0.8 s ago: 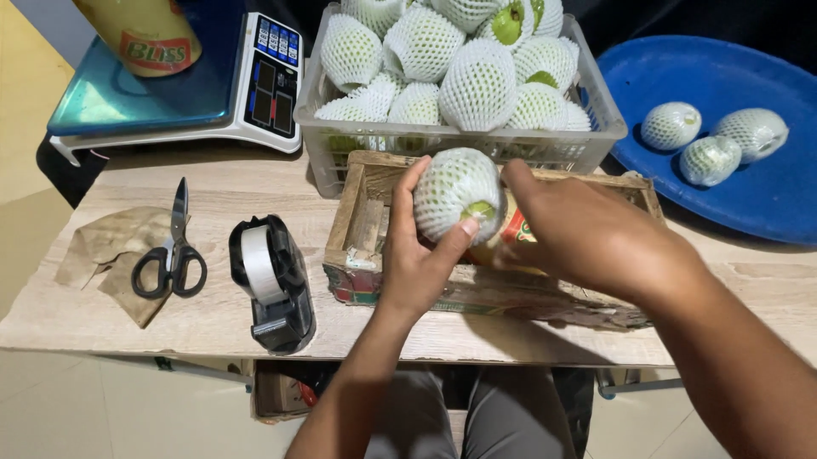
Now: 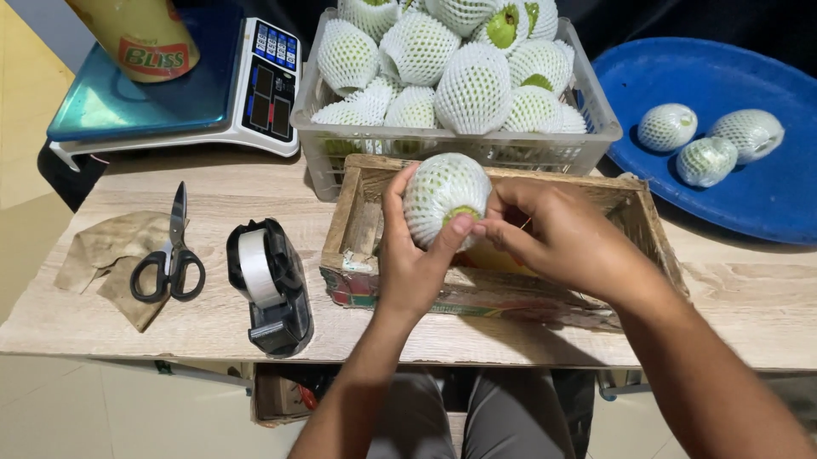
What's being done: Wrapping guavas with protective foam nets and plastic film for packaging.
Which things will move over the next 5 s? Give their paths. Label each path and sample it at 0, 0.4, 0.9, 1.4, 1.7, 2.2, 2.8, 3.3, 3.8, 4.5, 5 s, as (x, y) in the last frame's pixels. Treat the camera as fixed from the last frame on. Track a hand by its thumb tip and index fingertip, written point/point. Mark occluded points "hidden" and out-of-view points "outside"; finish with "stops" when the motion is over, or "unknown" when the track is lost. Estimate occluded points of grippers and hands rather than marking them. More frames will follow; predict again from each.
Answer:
guava wrapped in white foam net and plastic film: (448, 200) (442, 199) (445, 206) (453, 208) (449, 208) (453, 206) (477, 204) (562, 147) outside (741, 71) (688, 101)
left hand: (464, 219)/(417, 169) (463, 213)/(408, 165) (459, 217)/(413, 168) (473, 233)/(416, 174) (462, 223)/(409, 171) (481, 221)/(422, 168) (483, 240)/(451, 176) (493, 240)/(485, 201) (541, 224)/(543, 206) (721, 95)/(729, 43) (687, 114)/(678, 88)
right hand: (479, 226)/(497, 236) (463, 228)/(483, 221) (478, 231)/(491, 222) (475, 247)/(510, 225) (494, 202)/(489, 224) (482, 229)/(494, 228) (496, 242)/(478, 167) (594, 179)/(576, 114) outside (737, 71)/(773, 56) (703, 92)/(708, 104)

